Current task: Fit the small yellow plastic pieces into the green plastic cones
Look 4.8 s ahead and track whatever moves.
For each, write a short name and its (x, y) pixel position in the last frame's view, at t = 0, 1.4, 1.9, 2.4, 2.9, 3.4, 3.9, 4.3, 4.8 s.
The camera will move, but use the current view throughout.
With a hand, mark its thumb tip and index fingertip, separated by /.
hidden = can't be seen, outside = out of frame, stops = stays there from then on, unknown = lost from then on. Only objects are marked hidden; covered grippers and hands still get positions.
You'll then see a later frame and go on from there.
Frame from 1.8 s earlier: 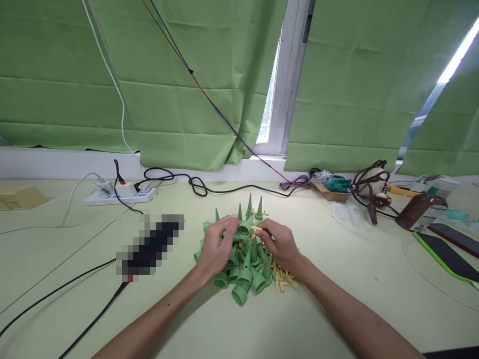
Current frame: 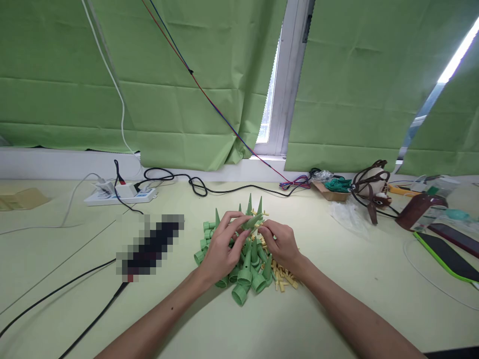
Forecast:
green plastic cone: (251, 224) (247, 230) (248, 230) (250, 225) (252, 221) (251, 224) (253, 229) (253, 234) (250, 227)
left hand: (246, 231)/(255, 219) (249, 223)/(241, 242) (250, 228)/(248, 240) (251, 230)/(248, 238) (250, 232)/(249, 234) (250, 233)/(253, 233) (250, 234)/(258, 229) (243, 233)/(256, 229) (242, 222)/(244, 239)

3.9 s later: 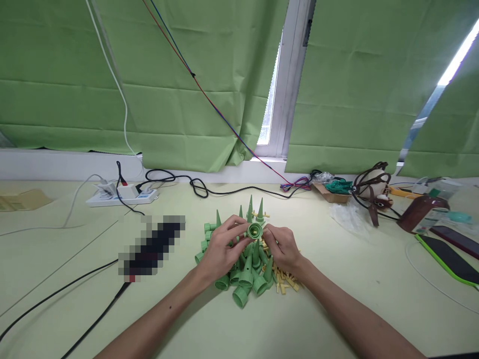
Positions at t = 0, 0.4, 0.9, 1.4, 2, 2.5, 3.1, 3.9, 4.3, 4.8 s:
left hand: (251, 235)/(259, 231) (244, 235)/(257, 231) (243, 224)/(245, 241) (252, 231)/(252, 238) (253, 237)/(262, 225) (250, 234)/(259, 225) (246, 222)/(243, 240) (251, 228)/(252, 232) (253, 232)/(250, 234) (252, 235)/(249, 234)
right hand: (265, 231)/(270, 247) (263, 231)/(268, 247) (263, 230)/(262, 240) (259, 234)/(259, 242) (263, 231)/(268, 245) (261, 230)/(265, 243) (259, 230)/(258, 236) (259, 230)/(257, 233) (262, 228)/(264, 240) (262, 226)/(268, 242)

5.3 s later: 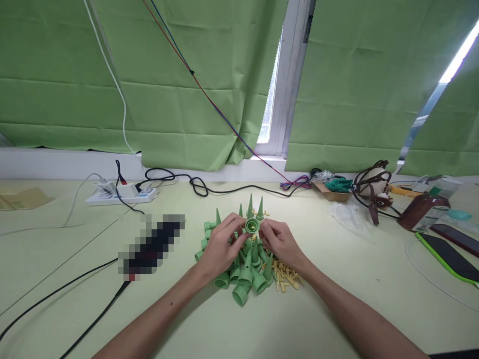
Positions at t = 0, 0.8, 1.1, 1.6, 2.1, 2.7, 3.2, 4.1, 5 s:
left hand: (249, 232)/(252, 230) (248, 221)/(247, 238) (250, 225)/(254, 233) (252, 230)/(253, 224) (252, 235)/(258, 225) (246, 232)/(257, 225) (247, 226)/(238, 245) (253, 232)/(251, 235) (250, 231)/(248, 227)

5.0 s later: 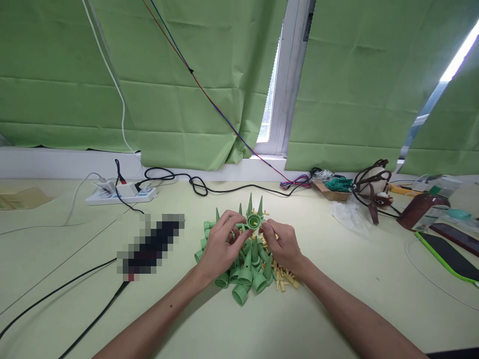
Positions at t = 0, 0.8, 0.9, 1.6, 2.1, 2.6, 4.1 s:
green plastic cone: (254, 222) (251, 225) (251, 225) (254, 228) (251, 230) (246, 230) (255, 225)
left hand: (249, 230)/(248, 227) (247, 225)/(241, 243) (249, 227)/(247, 241) (252, 238)/(260, 227) (244, 232)/(258, 220) (250, 224)/(246, 239) (251, 237)/(254, 232)
right hand: (265, 224)/(263, 238) (259, 229)/(259, 239) (261, 229)/(260, 240) (264, 222)/(270, 242) (260, 223)/(262, 241) (256, 228)/(258, 237) (266, 222)/(268, 243)

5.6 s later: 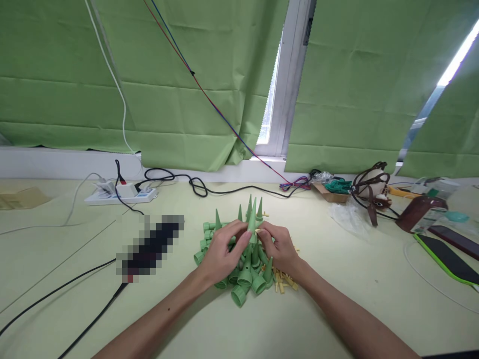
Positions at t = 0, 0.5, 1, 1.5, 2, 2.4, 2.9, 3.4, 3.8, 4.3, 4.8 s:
small yellow plastic piece: (257, 231) (259, 230) (255, 230) (253, 232) (250, 233) (247, 236) stops
left hand: (251, 233)/(255, 234) (252, 238)/(256, 233) (247, 229)/(251, 217) (249, 227)/(256, 219) (248, 223)/(252, 225) (247, 224)/(247, 233) (248, 223)/(249, 232) (247, 223)/(242, 238) stops
right hand: (260, 229)/(265, 244) (262, 223)/(268, 242) (252, 233)/(262, 243) (247, 238)/(261, 245) (248, 237)/(261, 246) (248, 238)/(254, 248) (247, 237)/(254, 248) (245, 240)/(249, 241) (244, 241)/(252, 246) stops

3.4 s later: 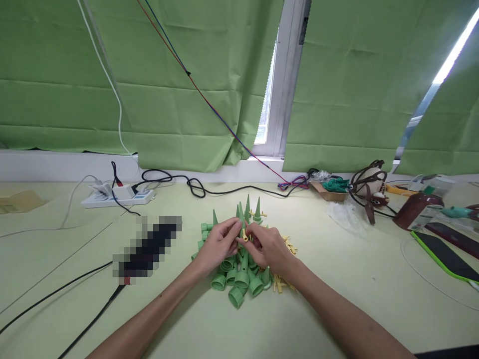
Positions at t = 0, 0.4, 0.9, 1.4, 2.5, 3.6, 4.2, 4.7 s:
left hand: (244, 223)/(239, 238) (244, 224)/(240, 239) (245, 224)/(241, 240) (245, 225)/(241, 240) (243, 226)/(239, 224) (243, 229)/(241, 222) stops
right hand: (242, 241)/(247, 241) (241, 242)/(250, 246) (243, 242)/(248, 246) (243, 242)/(249, 246) (262, 221)/(259, 224) (265, 227)/(258, 234) (263, 229)/(259, 231) (261, 226)/(258, 228)

